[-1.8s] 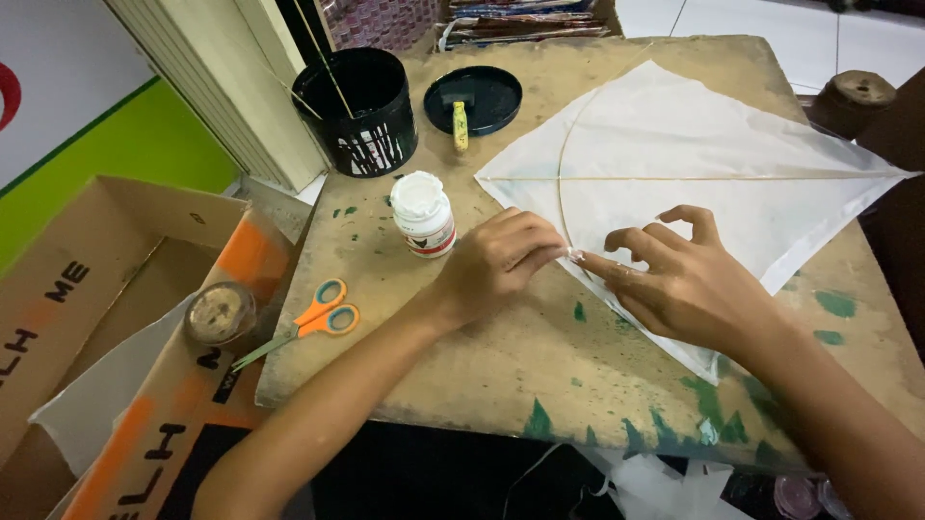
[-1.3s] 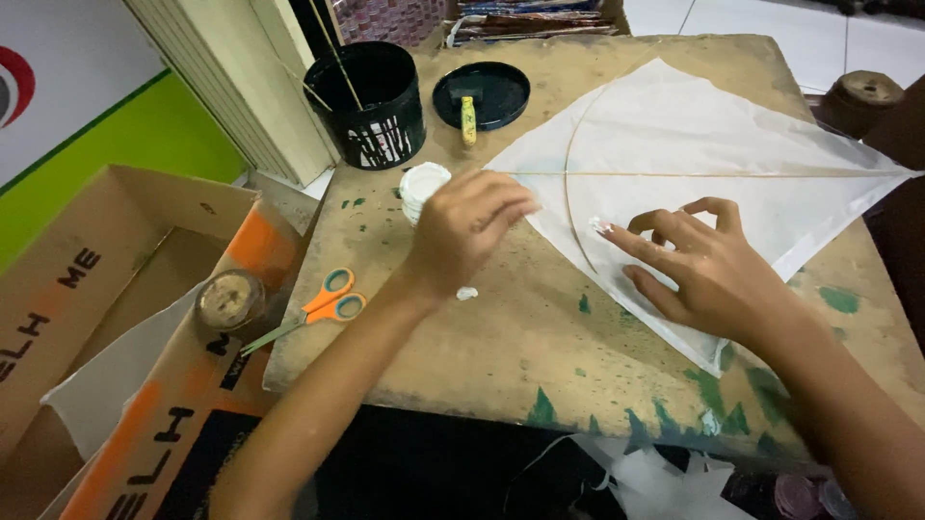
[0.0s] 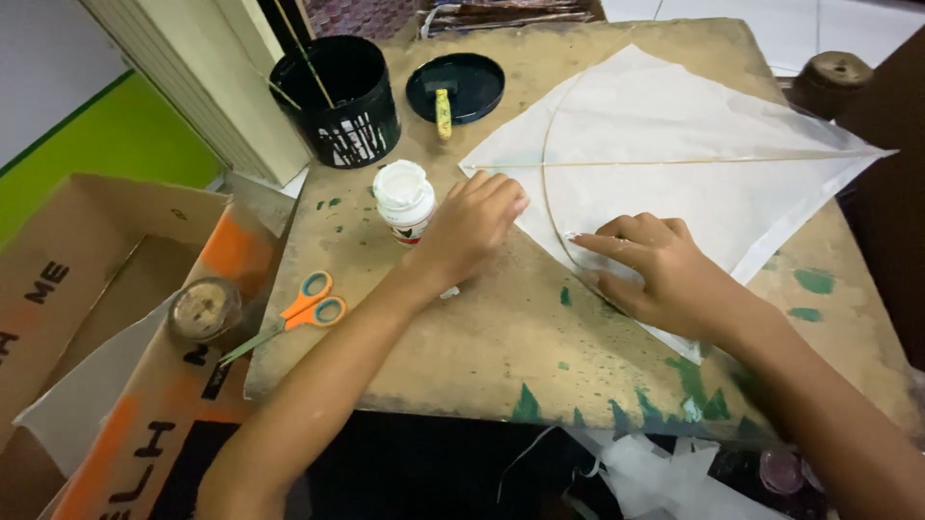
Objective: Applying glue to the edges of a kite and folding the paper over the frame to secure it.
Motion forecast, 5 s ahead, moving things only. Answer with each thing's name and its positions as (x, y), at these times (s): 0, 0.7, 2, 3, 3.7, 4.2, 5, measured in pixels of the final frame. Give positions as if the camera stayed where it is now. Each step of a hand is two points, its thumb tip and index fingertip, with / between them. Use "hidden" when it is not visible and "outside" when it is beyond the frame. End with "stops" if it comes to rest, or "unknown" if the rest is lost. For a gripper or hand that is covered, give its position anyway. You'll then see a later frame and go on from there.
white paper kite with bamboo frame: (658, 160) (655, 168) (606, 185) (606, 185) (658, 179) (639, 172) (617, 160)
white glue jar with red label: (406, 202) (406, 202) (404, 202) (440, 205) (341, 193) stops
left hand: (526, 198)/(517, 211) (498, 202)/(508, 187) (391, 201)/(334, 134) (404, 198)/(435, 200) (502, 227)/(520, 209) (489, 235)/(497, 197) (450, 206)/(467, 161)
right hand: (600, 281)/(575, 241) (583, 284)/(568, 240) (357, 257)/(408, 131) (451, 232)/(480, 104) (592, 252)/(586, 185) (581, 228)/(540, 193) (492, 227)/(492, 190)

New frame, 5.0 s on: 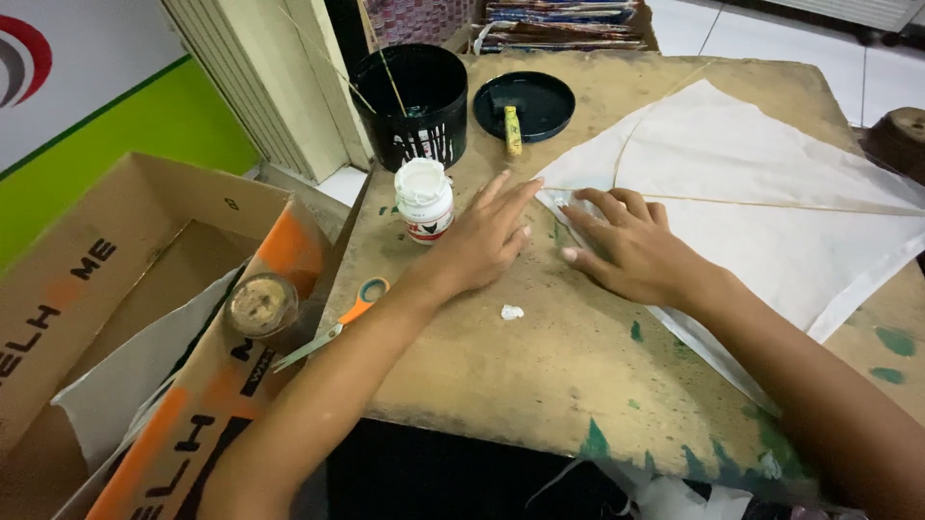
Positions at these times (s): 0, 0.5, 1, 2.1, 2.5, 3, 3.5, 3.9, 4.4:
white paper kite with bamboo frame: (730, 202) (722, 199) (721, 204) (722, 204) (726, 203) (735, 209) (715, 197) (727, 193) (726, 176)
left hand: (521, 226)/(542, 182) (502, 222)/(527, 174) (506, 227)/(533, 174) (537, 232)/(537, 179) (537, 231)/(537, 178) (542, 238)/(543, 181) (545, 249)/(558, 195) (571, 280)/(588, 227) (580, 273)/(603, 232)
right hand: (564, 252)/(561, 213) (534, 243)/(536, 200) (543, 256)/(546, 213) (619, 326)/(606, 270) (651, 354)/(634, 298) (667, 359)/(660, 268) (718, 341)/(711, 264) (691, 326)/(702, 234) (692, 303)/(707, 212)

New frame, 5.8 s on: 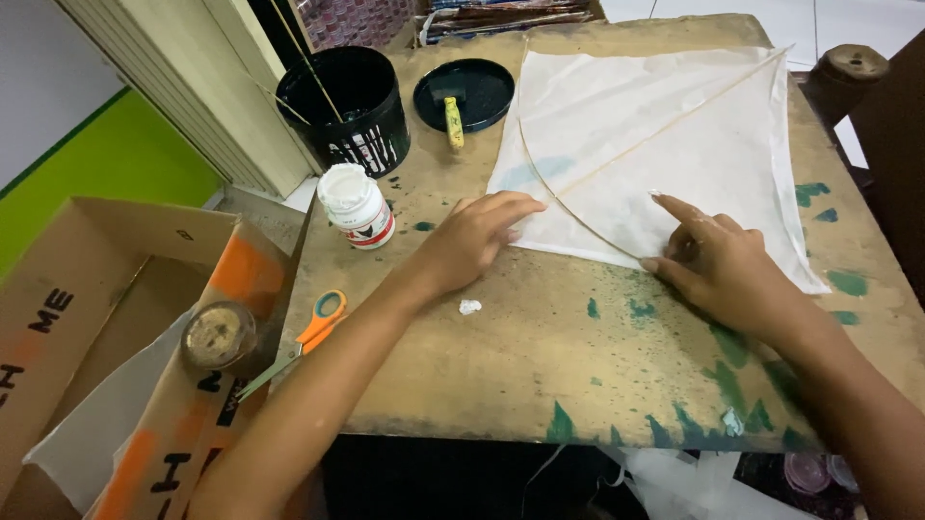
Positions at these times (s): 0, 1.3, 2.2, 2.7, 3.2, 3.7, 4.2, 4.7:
white paper kite with bamboo frame: (643, 144) (645, 145) (642, 146) (648, 150) (656, 157) (687, 166) (690, 168) (673, 178)
left hand: (509, 234)/(541, 209) (522, 225)/(537, 175) (545, 239)/(535, 186) (536, 231)/(542, 200) (513, 219)/(514, 194) (549, 271)/(561, 250) (550, 264)/(558, 245) (532, 245)/(533, 221)
right hand: (651, 268)/(653, 199) (636, 251)/(643, 189) (621, 258)/(621, 198) (629, 262)/(623, 206) (646, 260)/(646, 200) (628, 279)/(624, 215) (644, 264)/(629, 217) (643, 270)/(636, 209)

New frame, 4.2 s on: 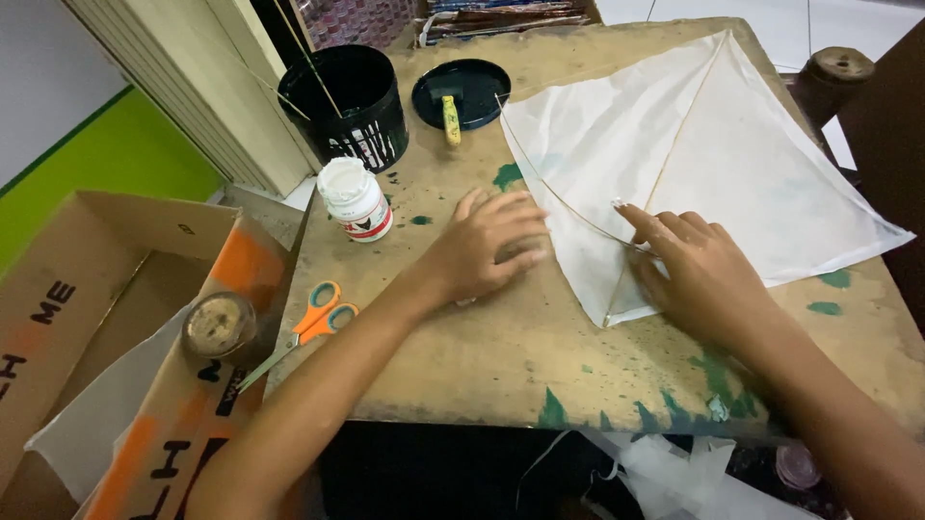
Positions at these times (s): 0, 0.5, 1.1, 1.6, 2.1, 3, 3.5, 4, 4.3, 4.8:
white paper kite with bamboo frame: (676, 163) (660, 173) (659, 172) (659, 174) (659, 176) (666, 176) (670, 182) (659, 169) stops
left hand: (542, 256)/(550, 238) (524, 238)/(526, 216) (527, 234)/(518, 228) (515, 221)/(513, 191) (519, 223)/(506, 185) (527, 223)/(519, 183) (545, 262)/(550, 218) (517, 212)/(515, 177) (415, 205)/(415, 168) (388, 220)/(344, 165)
right hand: (633, 256)/(618, 210) (632, 262)/(625, 203) (628, 263)/(601, 216) (609, 290)/(584, 237) (602, 301)/(580, 239) (622, 267)/(595, 211) (637, 259)/(612, 200) (618, 242)/(603, 171) (500, 212)/(477, 140) (419, 232)/(403, 175)

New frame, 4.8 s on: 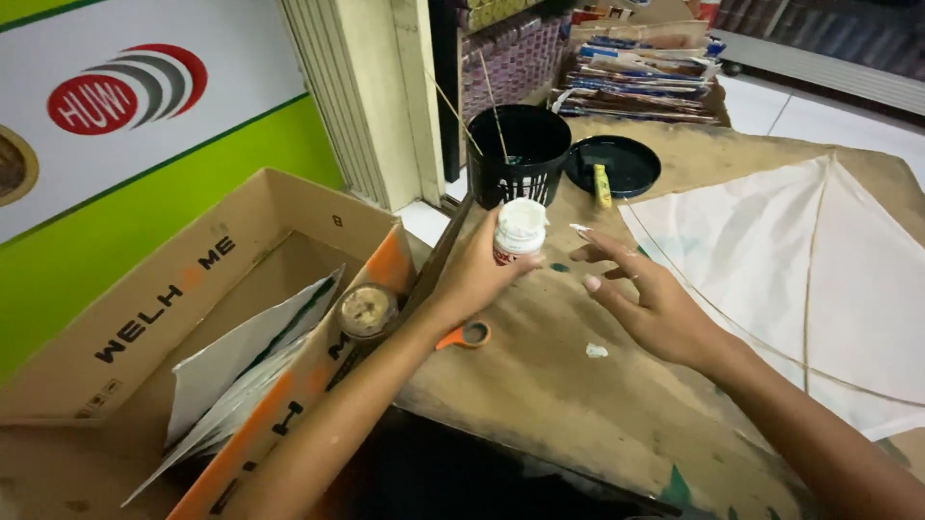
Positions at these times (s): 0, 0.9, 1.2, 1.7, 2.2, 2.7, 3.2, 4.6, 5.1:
white glue jar with red label: (519, 233) (645, 313) (649, 327) (639, 318) (641, 317) (637, 310) (632, 302) (633, 309) (630, 302)
left hand: (546, 263)/(512, 205) (633, 345)/(659, 284) (640, 354)/(669, 299) (642, 352)/(659, 292) (634, 348)/(659, 291) (615, 335)/(650, 285) (631, 332)/(641, 272) (615, 331)/(649, 285) (630, 335)/(643, 272)
right hand: (587, 283)/(580, 229) (702, 379)/(667, 326) (689, 386)/(666, 345) (694, 380)/(672, 335) (691, 385)/(672, 360) (673, 384)/(653, 327) (702, 366)/(668, 311) (680, 378)/(655, 335) (692, 375)/(659, 322)

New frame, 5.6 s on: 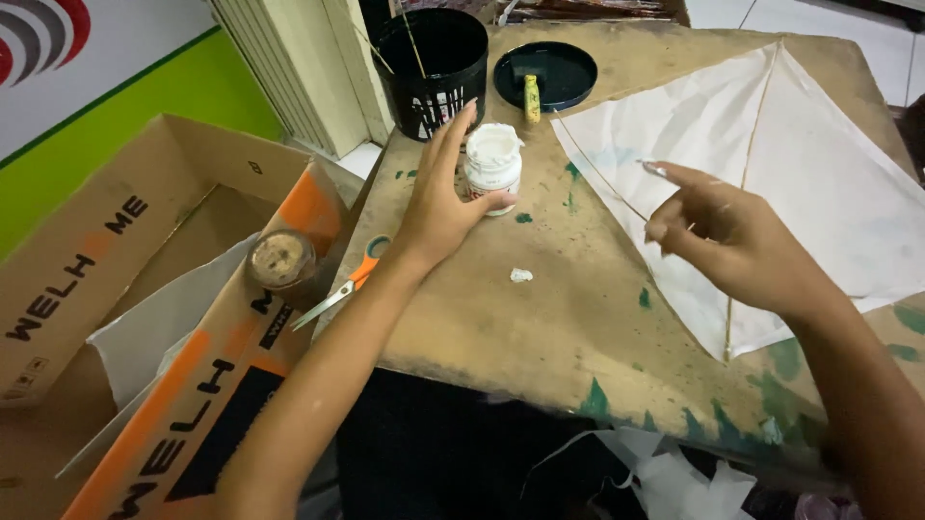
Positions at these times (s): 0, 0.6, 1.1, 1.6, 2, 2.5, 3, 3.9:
white paper kite with bamboo frame: (747, 176) (765, 200) (768, 192) (760, 182) stops
left hand: (515, 197)/(473, 106) (631, 217)/(610, 222) (636, 202)/(636, 200) (603, 229)/(623, 209) (600, 233)/(613, 214) stops
right hand: (656, 230)/(640, 178) (674, 284)/(669, 228) (721, 285)/(685, 245) (681, 278)/(654, 240) (677, 267)/(644, 236) (751, 290)/(682, 256) (641, 298)/(637, 240) (638, 318)/(642, 251)

